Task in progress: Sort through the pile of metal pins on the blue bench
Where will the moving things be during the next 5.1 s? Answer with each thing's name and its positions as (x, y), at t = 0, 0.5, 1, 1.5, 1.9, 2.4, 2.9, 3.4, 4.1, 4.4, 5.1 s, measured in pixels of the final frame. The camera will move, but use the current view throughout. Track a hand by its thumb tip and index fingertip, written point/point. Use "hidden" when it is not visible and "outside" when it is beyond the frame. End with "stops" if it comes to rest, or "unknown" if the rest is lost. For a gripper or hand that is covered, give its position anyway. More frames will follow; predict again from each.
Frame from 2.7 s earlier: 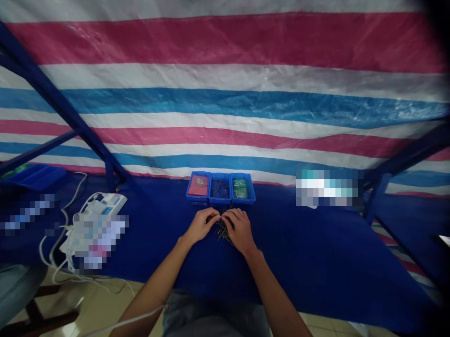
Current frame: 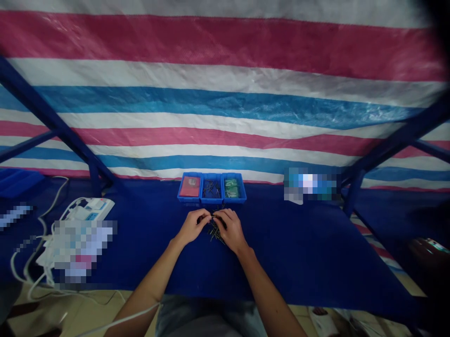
thin metal pin: hidden hidden (213, 218) (212, 212) (211, 186) hidden hidden hidden hidden hidden hidden
left hand: (212, 216)/(211, 221) (213, 217)/(212, 221) (212, 217)/(210, 223) (209, 212)/(209, 215) (209, 193)/(208, 187) (212, 209)/(212, 211) (211, 210)/(211, 211) (210, 208)/(212, 208) (216, 214)/(216, 216) (215, 213)/(215, 216) (216, 216)/(217, 220)
right hand: (216, 217)/(213, 217) (218, 216)/(219, 225) (218, 216)/(216, 220) (225, 212)/(221, 215) (233, 210)/(230, 208) (230, 208)/(224, 204) (229, 209)/(225, 209) (233, 209)/(229, 210) (222, 215)/(217, 214) stops

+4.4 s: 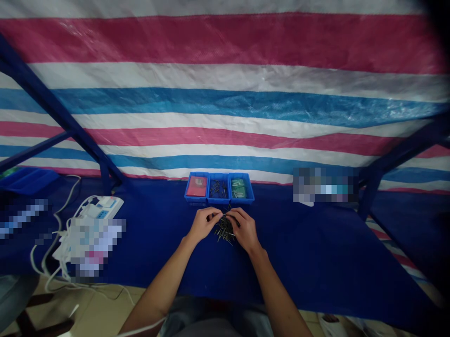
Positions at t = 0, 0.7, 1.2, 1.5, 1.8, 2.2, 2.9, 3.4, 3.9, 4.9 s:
right hand: (230, 216)/(225, 215) (228, 217)/(223, 217) (228, 216)/(225, 221) (228, 216)/(225, 218) (228, 216)/(224, 218) (229, 215)/(225, 219) (230, 213)/(230, 222) (229, 215)/(226, 220) stops

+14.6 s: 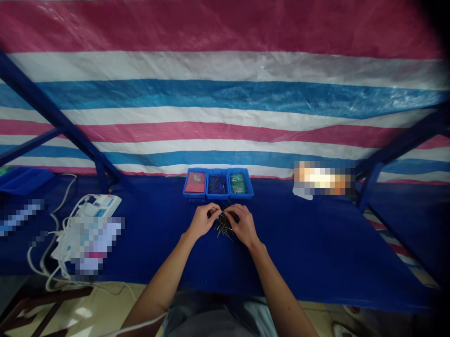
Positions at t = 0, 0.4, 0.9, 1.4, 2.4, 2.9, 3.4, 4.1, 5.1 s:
left hand: (220, 211)/(221, 213) (221, 211)/(221, 213) (221, 211)/(221, 213) (221, 211)/(220, 214) (221, 210)/(219, 219) (221, 210)/(217, 221) (221, 209)/(219, 219) (215, 204)/(216, 207) (214, 205)/(215, 207)
right hand: (227, 212)/(225, 214) (227, 212)/(224, 214) (227, 212)/(224, 214) (226, 212)/(224, 214) (224, 214)/(222, 216) (226, 212)/(225, 215) (227, 212)/(228, 216) (237, 206)/(234, 211) (237, 205)/(234, 208)

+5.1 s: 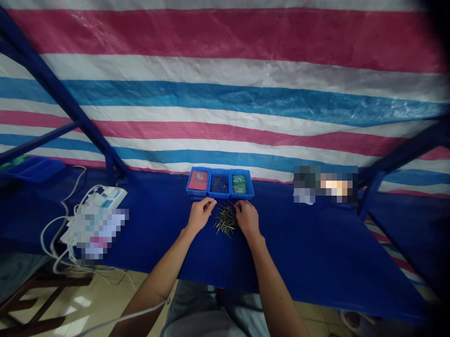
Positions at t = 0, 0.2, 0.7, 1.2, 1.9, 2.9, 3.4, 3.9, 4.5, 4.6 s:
left hand: (216, 202)/(216, 204) (217, 203)/(218, 204) (223, 212)/(227, 205) (223, 214)/(226, 214) (221, 211)/(223, 209) (221, 210)/(223, 213) (222, 211)/(224, 213) (220, 209)/(222, 212) stops
right hand: (237, 204)/(235, 208) (241, 207)/(237, 208) (233, 209)/(229, 211) (228, 210)/(224, 211) (226, 210)/(223, 212) (226, 210)/(223, 214) (227, 209)/(228, 220) (227, 209)/(224, 214) stops

